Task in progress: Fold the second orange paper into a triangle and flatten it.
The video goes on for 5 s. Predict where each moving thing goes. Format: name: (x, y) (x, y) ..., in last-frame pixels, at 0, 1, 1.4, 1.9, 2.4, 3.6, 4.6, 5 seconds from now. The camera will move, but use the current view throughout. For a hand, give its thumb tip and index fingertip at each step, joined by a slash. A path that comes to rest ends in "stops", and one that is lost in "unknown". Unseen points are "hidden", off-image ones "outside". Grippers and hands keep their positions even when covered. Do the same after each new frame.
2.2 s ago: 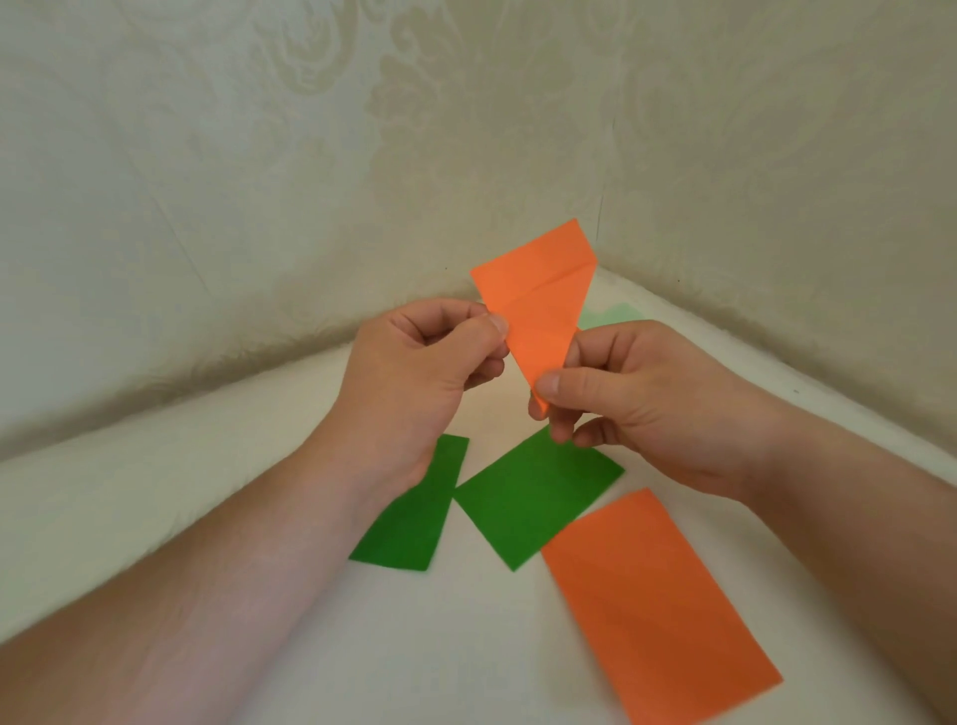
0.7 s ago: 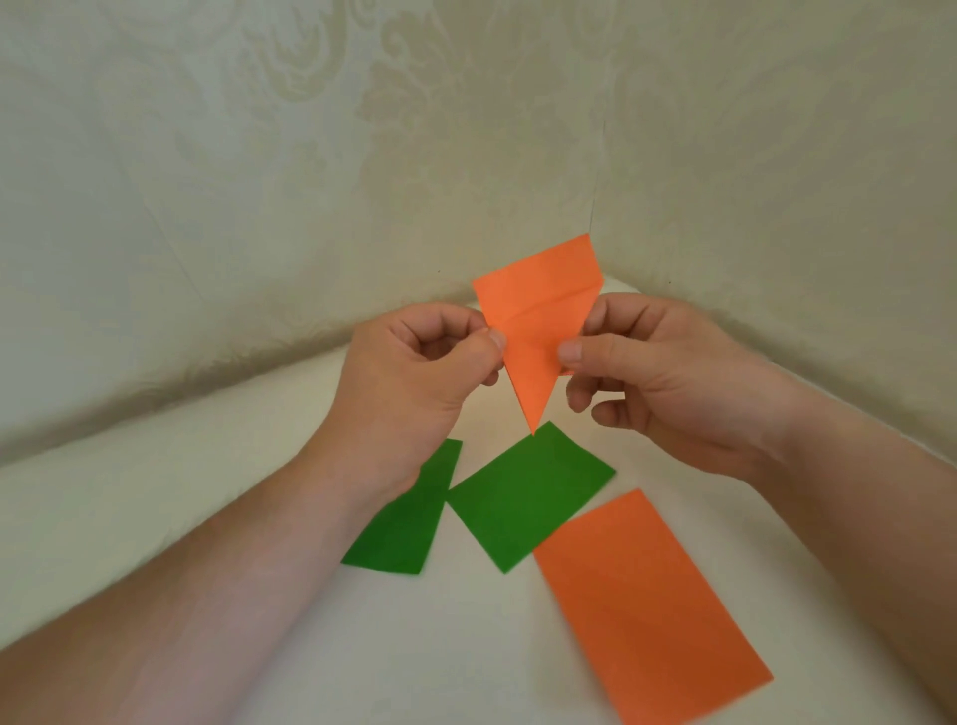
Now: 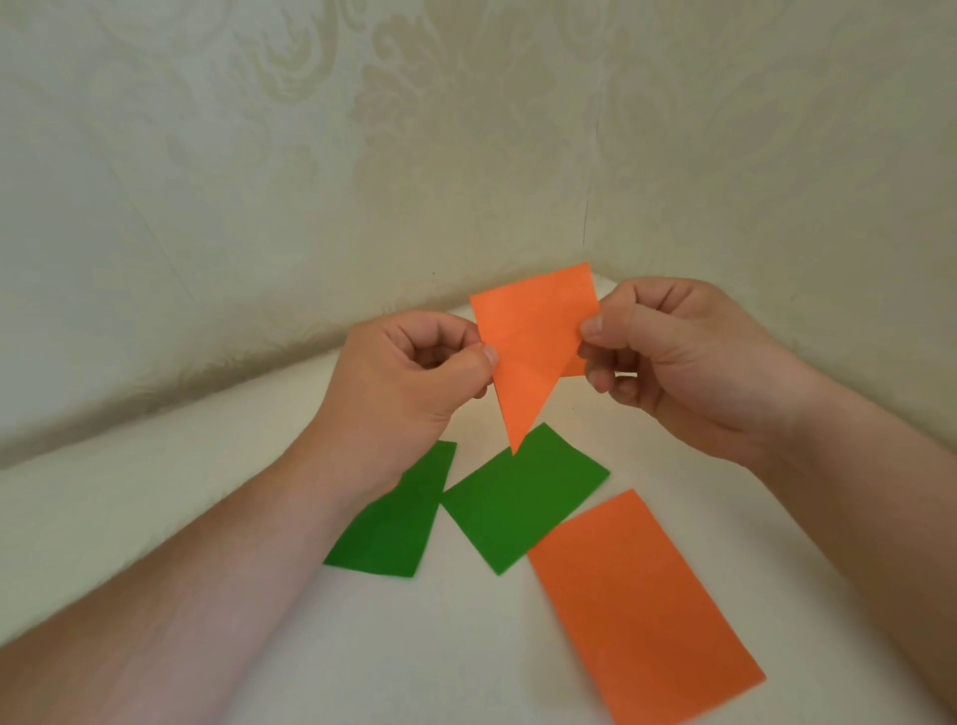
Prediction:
small creased orange paper: (532, 338) (524, 332) (511, 315) (517, 301) (518, 317) (515, 377) (519, 374) (520, 357)
left hand: (491, 354)/(493, 370) (469, 335)/(485, 316) (503, 358)/(511, 326) (502, 344)/(506, 321) (497, 332)/(502, 317) (513, 355)/(510, 334) (496, 357)/(501, 320) (506, 363)/(502, 310)
right hand: (576, 333)/(610, 342) (565, 353)/(556, 331) (553, 355)/(554, 334) (558, 332)/(567, 329) (556, 327)/(565, 300) (564, 359)/(556, 328) (582, 360)/(563, 324) (598, 349)/(576, 313)

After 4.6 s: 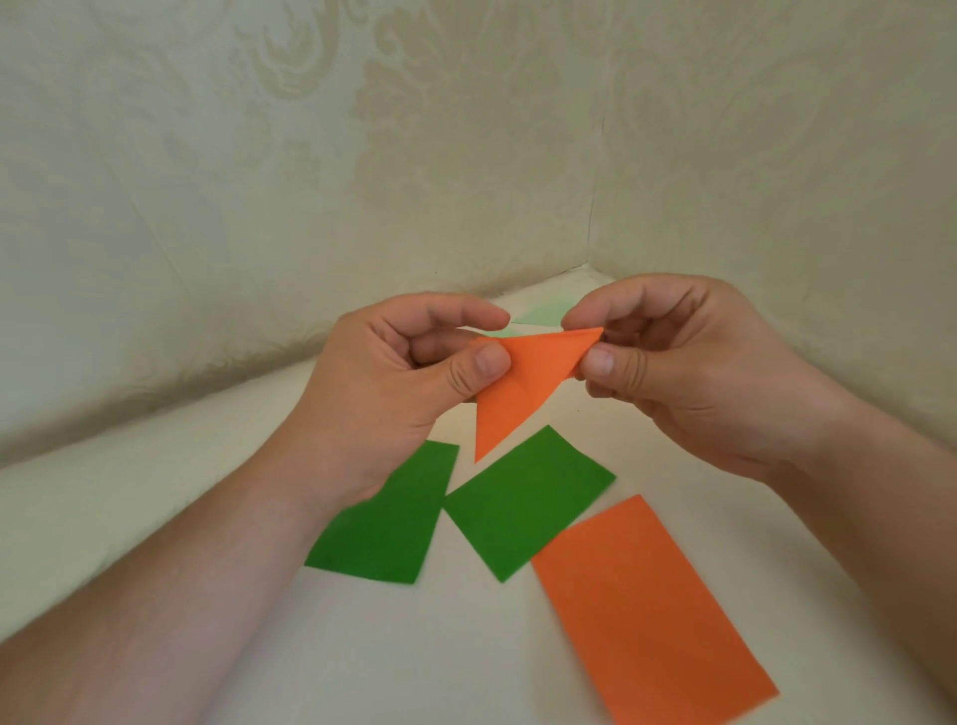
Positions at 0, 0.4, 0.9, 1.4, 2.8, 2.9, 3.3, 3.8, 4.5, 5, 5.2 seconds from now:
small creased orange paper: (523, 377) (525, 358) (531, 355) (529, 354) (513, 302) (514, 299) (515, 306) (515, 308) (503, 307) (506, 314) (517, 311)
left hand: (500, 359)/(505, 321) (510, 365)/(507, 310) (518, 370)/(506, 303) (508, 366)/(461, 275) (501, 339)/(492, 322) (504, 336)/(492, 324) (503, 336)/(477, 330) (504, 332)/(484, 336) (540, 350)/(489, 295) (518, 348)/(493, 320) (510, 344)/(489, 327)
right hand: (590, 363)/(570, 325) (606, 351)/(583, 313) (591, 338)/(586, 317) (592, 323)/(583, 307) (567, 344)/(561, 336) (563, 340)/(572, 339) (551, 334)/(582, 345) (551, 336)/(586, 340) (544, 346)/(558, 292) (547, 347)/(559, 291) (554, 344)/(570, 288)

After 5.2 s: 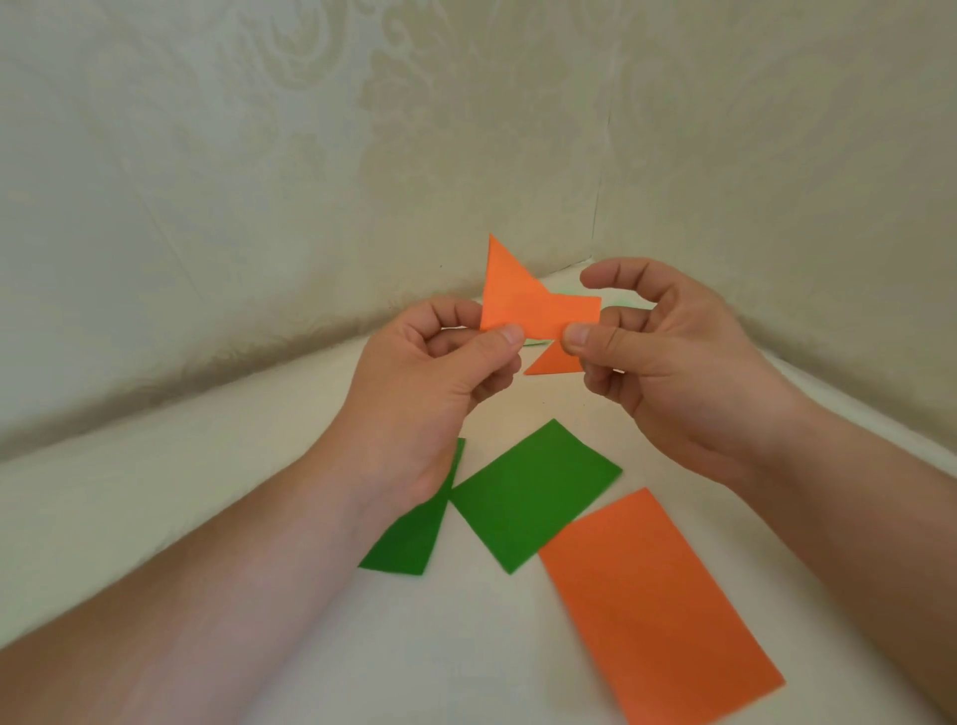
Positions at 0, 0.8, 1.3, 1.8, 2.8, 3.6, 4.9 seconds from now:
small creased orange paper: (525, 305) (549, 324) (535, 347) (530, 321) (532, 328) (549, 310) (543, 312)
left hand: (518, 337)/(497, 320) (504, 325)/(509, 309) (520, 332)/(523, 297) (535, 351)/(491, 250) (511, 352)/(490, 269) (522, 377)/(535, 335) (540, 384)/(541, 393)
right hand: (562, 337)/(579, 282) (570, 305)/(579, 289) (546, 342)/(551, 322) (562, 333)/(600, 329) (565, 378)/(555, 358) (559, 353)/(577, 351) (563, 354)/(585, 262)

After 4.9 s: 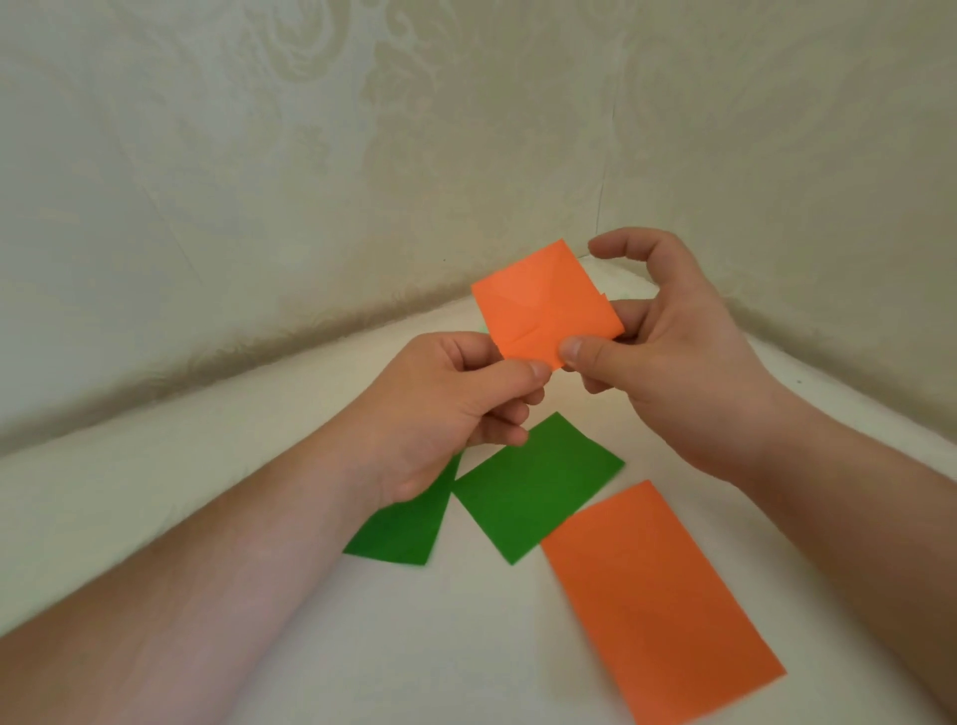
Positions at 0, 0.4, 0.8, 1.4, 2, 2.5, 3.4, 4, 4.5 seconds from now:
small creased orange paper: (546, 305) (536, 304) (540, 303) (525, 306) (537, 302) (536, 297) (548, 297) (549, 315) (541, 325)
large flat orange paper sheet: (661, 601) (661, 601) (661, 601) (661, 601) (661, 601) (661, 601) (661, 601) (661, 601) (650, 495)
left hand: (543, 377)/(544, 386) (526, 379)/(520, 396) (536, 374)/(526, 397) (529, 372)/(521, 387) (514, 366)/(495, 388) (515, 364)/(498, 384) (520, 360)/(535, 358) (526, 361)/(507, 384) (504, 371)/(485, 392)
right hand: (566, 347)/(589, 254) (535, 369)/(535, 367) (539, 372)/(544, 381) (548, 366)/(557, 380) (555, 364)/(592, 379) (556, 356)/(596, 370) (574, 336)/(607, 357) (545, 366)/(571, 378) (553, 374)/(569, 391)

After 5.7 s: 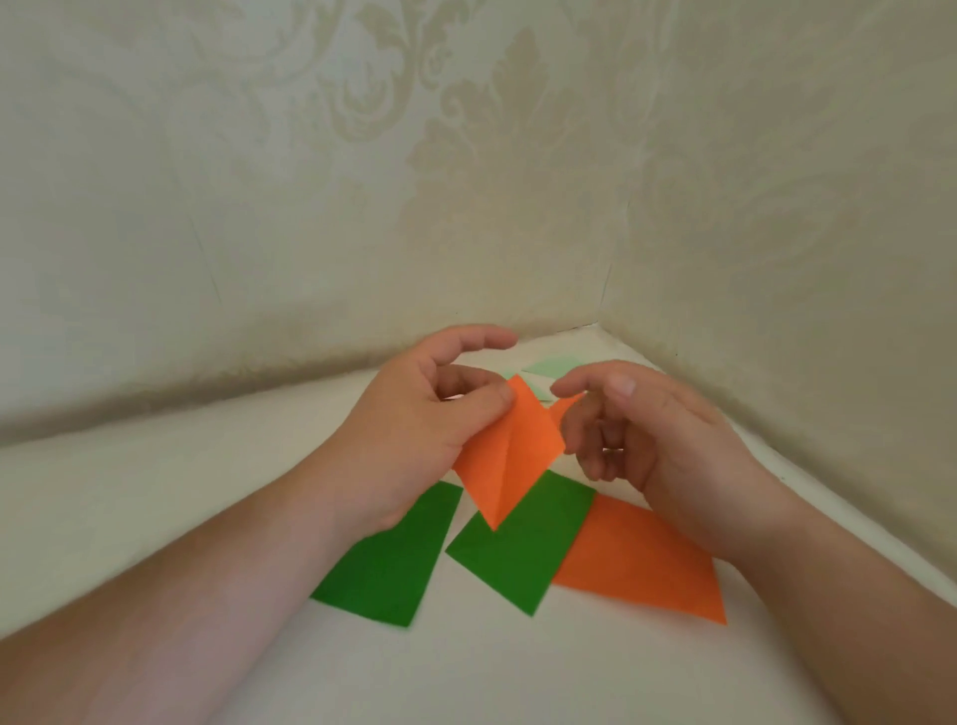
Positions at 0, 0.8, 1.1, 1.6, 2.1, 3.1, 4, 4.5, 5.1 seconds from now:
small creased orange paper: (510, 448) (516, 470) (517, 463) (514, 472) (529, 466) (527, 461) (540, 469) stops
left hand: (507, 387)/(521, 342) (540, 424)/(542, 421) (538, 426)/(541, 383) (534, 441)/(536, 408) (559, 444)/(554, 407) (550, 416)/(556, 399) (547, 425)/(551, 418) (547, 415)/(549, 406) (558, 427)/(557, 419)
right hand: (607, 381)/(559, 394) (542, 485)/(537, 427) (546, 443)/(557, 427) (549, 439)/(542, 435) (561, 432)/(562, 419) (563, 419)/(573, 400) (551, 428)/(555, 447) (542, 432)/(539, 447) (557, 424)/(566, 449)

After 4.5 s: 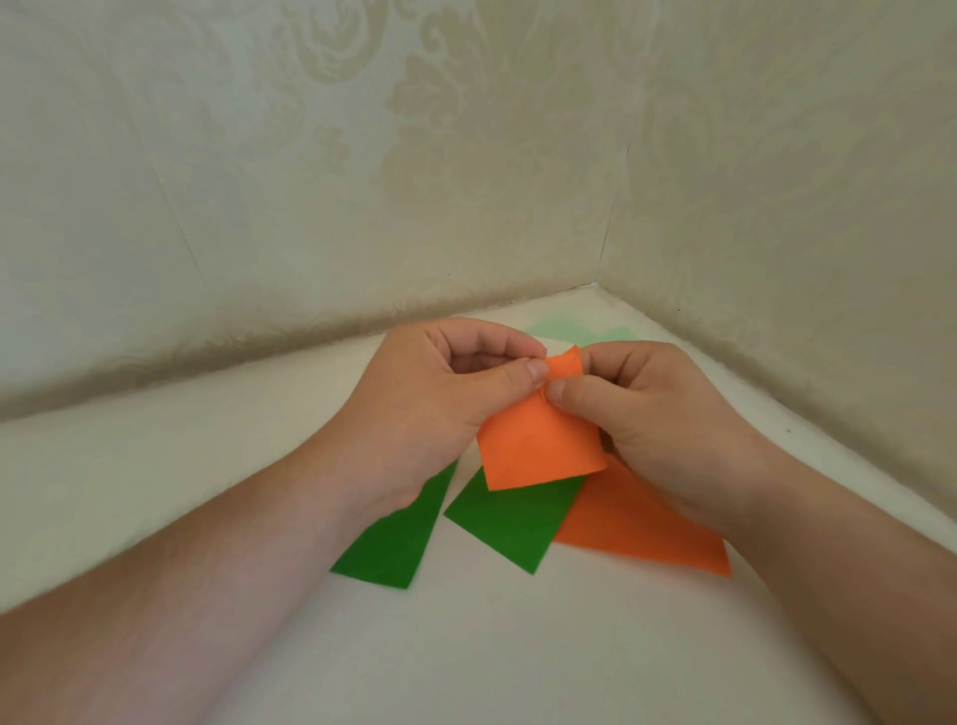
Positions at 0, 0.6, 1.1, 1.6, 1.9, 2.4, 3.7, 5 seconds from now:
small creased orange paper: (541, 428) (543, 431) (536, 424) (518, 414) (523, 385) (538, 377) (553, 362) (532, 410)
left hand: (544, 372)/(546, 362) (556, 383)/(555, 374) (545, 377)/(541, 338) (536, 384)/(533, 342) (521, 387)/(522, 346) (512, 347)/(549, 333) (528, 387)/(531, 329) (515, 373)/(527, 386)
right hand: (540, 390)/(537, 405) (555, 381)/(565, 406) (582, 352)/(564, 376) (556, 393)/(556, 380) (555, 400)/(553, 380) (555, 381)/(576, 365) (578, 351)/(596, 352) (556, 365)/(599, 384)

